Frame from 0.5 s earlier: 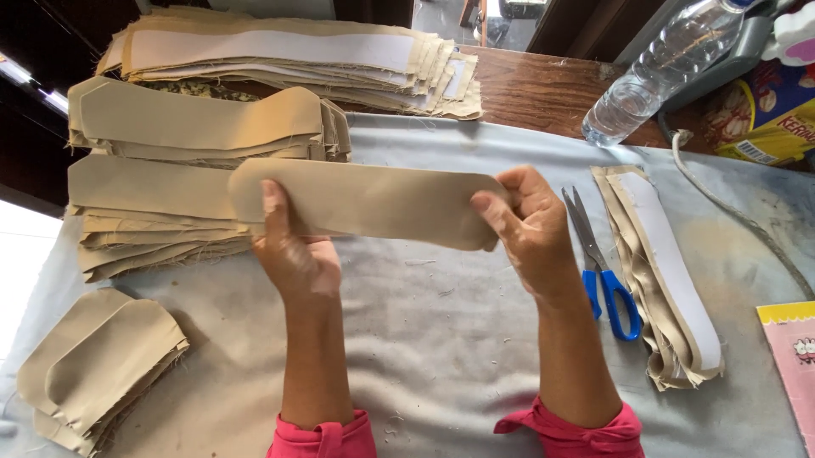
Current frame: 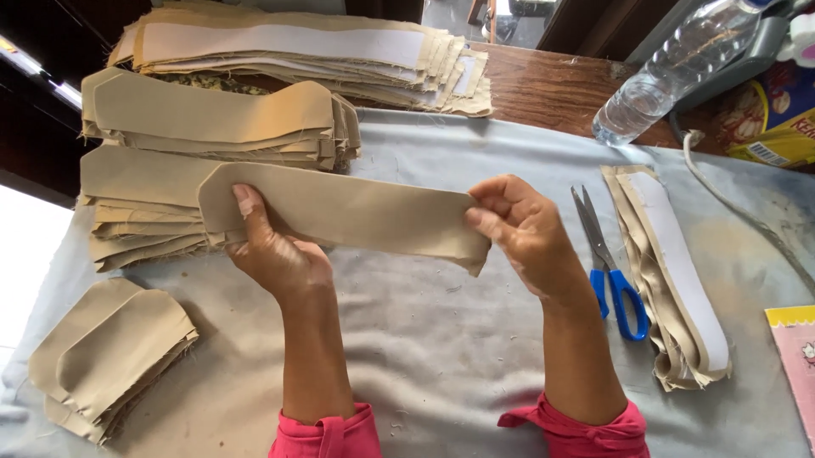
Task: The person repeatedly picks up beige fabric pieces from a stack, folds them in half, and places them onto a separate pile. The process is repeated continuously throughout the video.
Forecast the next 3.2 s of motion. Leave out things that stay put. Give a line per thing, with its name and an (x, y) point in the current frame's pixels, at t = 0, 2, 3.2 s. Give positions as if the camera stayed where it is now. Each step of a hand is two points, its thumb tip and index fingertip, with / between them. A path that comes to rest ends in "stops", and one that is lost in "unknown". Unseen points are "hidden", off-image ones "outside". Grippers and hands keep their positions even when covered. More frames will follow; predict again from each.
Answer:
beige fabric collar piece: (346, 211) (215, 188) (215, 188)
beige fabric piece with white lining: (676, 267) (680, 239) (472, 260)
left hand: (235, 183)/(232, 190) (353, 152)/(347, 138) (453, 199)/(443, 185)
right hand: (473, 211)/(471, 191) (693, 188)/(688, 161) (482, 197)/(478, 174)

